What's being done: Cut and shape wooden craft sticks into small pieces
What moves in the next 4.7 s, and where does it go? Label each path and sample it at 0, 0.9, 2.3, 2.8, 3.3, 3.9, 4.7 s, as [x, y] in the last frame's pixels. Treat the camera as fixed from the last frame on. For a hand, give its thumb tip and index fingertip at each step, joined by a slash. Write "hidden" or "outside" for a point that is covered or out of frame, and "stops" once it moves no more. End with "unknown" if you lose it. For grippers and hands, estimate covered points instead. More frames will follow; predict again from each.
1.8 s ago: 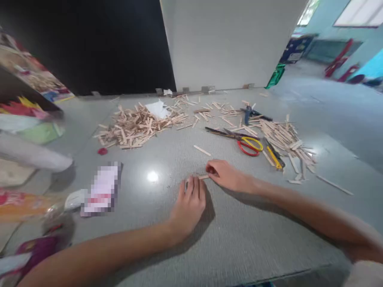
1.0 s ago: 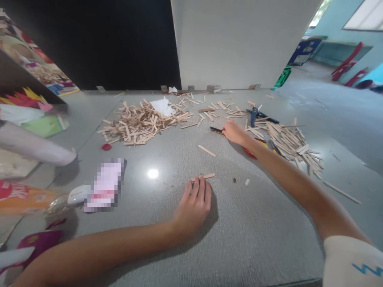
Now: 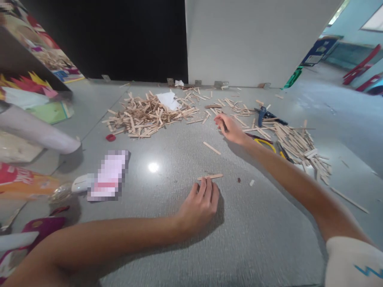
red and yellow handled scissors: [257, 140] [257, 140] [250, 137] [259, 141] [277, 179] [262, 215] [265, 219]
black pen: [223, 124] [209, 126] [208, 149] stops
wooden craft stick with dark marks: hidden [198, 145] [203, 147] [220, 140] [221, 144] [227, 150] [230, 152]
left hand: [210, 194]/[213, 185] [211, 195]/[212, 184] [192, 149]/[193, 153] [204, 141]/[205, 147] [204, 146]/[210, 153] [220, 160]/[219, 166] [227, 172]/[234, 160]
right hand: [213, 119]/[211, 124] [205, 124]/[200, 125] [247, 148]/[248, 145] [252, 150]/[261, 151] [292, 192]/[251, 190] [271, 232]/[248, 228] [272, 233]/[252, 247]

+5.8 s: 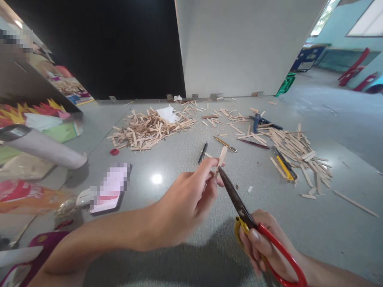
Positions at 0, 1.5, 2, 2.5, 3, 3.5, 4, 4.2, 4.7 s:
left hand: [215, 181]/[224, 176] [215, 173]/[218, 169] [213, 176]/[218, 172] [215, 177]/[219, 170] [215, 176]/[219, 169] [215, 178]/[221, 170] [213, 178]/[217, 175] stops
right hand: [245, 233]/[248, 252] [247, 221]/[250, 250] [244, 218]/[249, 249] [246, 223]/[250, 253] [242, 222]/[249, 251] [241, 223]/[251, 252] [255, 221]/[265, 268] [252, 220]/[258, 263] [248, 231]/[247, 251]

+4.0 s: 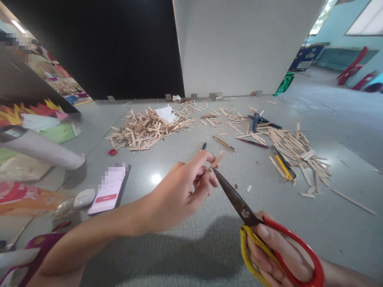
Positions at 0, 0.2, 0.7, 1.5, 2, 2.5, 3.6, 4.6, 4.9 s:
red and yellow handled scissors: [254, 222] [253, 223] [246, 221] [244, 221] [247, 222] [251, 217] [252, 220] stops
wooden craft stick with dark marks: [215, 163] [214, 162] [214, 162] [215, 165] [215, 166] [213, 163] [213, 158] [204, 165] [206, 166]
left hand: [211, 178]/[215, 175] [212, 180]/[215, 175] [211, 180]/[213, 172] [212, 185]/[214, 179] [210, 182]/[216, 175] [205, 176]/[213, 175] [208, 157]/[211, 172] [210, 166]/[217, 169] [205, 165]/[217, 173]
right hand: [253, 220]/[264, 268] [250, 219]/[257, 262] [247, 231]/[246, 251] [238, 222]/[249, 252] [239, 225]/[255, 263] [247, 215]/[263, 261] [253, 224]/[255, 259] [254, 228]/[247, 252] [254, 229]/[248, 255]

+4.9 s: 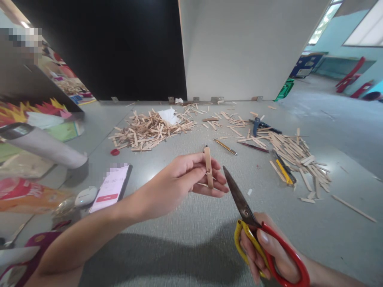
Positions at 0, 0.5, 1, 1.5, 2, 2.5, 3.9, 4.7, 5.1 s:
red and yellow handled scissors: [252, 223] [253, 224] [252, 226] [249, 232] [245, 233] [244, 233] [244, 227] [244, 226] [247, 223]
wooden craft stick with dark marks: [209, 167] [210, 166] [219, 163] [210, 181] [208, 186] [208, 187] [212, 173] [212, 173] [214, 168]
left hand: [209, 166]/[221, 175] [214, 173]/[223, 179] [211, 168]/[217, 169] [213, 171]/[208, 186] [211, 165]/[214, 182] [212, 170]/[220, 178] [214, 167]/[218, 186] [217, 168]/[211, 194] [219, 177]/[222, 182]
right hand: [256, 232]/[249, 258] [257, 233]/[249, 257] [262, 245]/[251, 262] [262, 252]/[247, 259] [253, 251]/[249, 260] [249, 247]/[253, 266] [246, 241]/[247, 248] [235, 236]/[255, 262] [239, 232]/[259, 263]

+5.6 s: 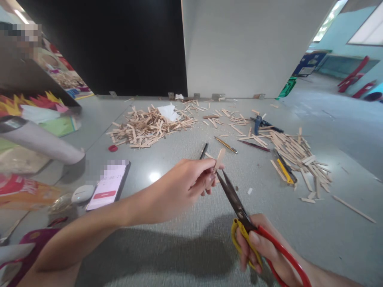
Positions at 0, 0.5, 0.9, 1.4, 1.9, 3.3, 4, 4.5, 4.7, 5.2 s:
red and yellow handled scissors: [246, 222] [245, 222] [246, 222] [251, 223] [246, 224] [243, 222] [242, 222] [242, 223] [243, 228] [249, 233]
wooden craft stick with dark marks: [218, 162] [219, 163] [219, 164] [216, 162] [214, 164] [215, 164] [216, 165] [216, 167] [217, 169] [216, 176]
left hand: [212, 172]/[219, 186] [214, 173]/[216, 188] [212, 173]/[208, 190] [210, 171]/[212, 183] [212, 175]/[213, 191] [214, 178]/[210, 193] [211, 180]/[206, 193] [210, 181]/[206, 196] [210, 183]/[204, 198] [206, 184]/[205, 198]
right hand: [247, 231]/[245, 253] [243, 227]/[250, 256] [239, 225]/[254, 260] [253, 227]/[259, 265] [251, 233]/[250, 260] [241, 229]/[248, 253] [237, 228]/[245, 252] [227, 229]/[249, 261] [232, 229]/[252, 267] [247, 234]/[266, 280]

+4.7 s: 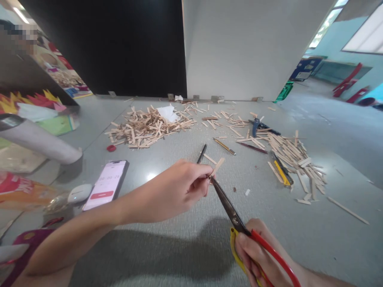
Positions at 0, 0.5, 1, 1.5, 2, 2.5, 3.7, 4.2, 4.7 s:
wooden craft stick with dark marks: [215, 170] [215, 176] [213, 165] [212, 164] [214, 166] [214, 177] [206, 178] [207, 187] [207, 181]
left hand: [208, 183]/[202, 198] [205, 184]/[203, 198] [212, 179]/[211, 189] [214, 179]/[219, 181] [206, 174]/[212, 174] [204, 169]/[210, 179] [203, 166]/[210, 178] [204, 170]/[210, 179] [208, 169]/[210, 174]
right hand: [229, 229]/[249, 267] [244, 233]/[262, 280] [253, 230]/[242, 257] [247, 233]/[246, 264] [248, 236]/[248, 265] [243, 233]/[248, 261] [241, 240]/[246, 259] [237, 241]/[250, 268] [236, 239]/[256, 270]

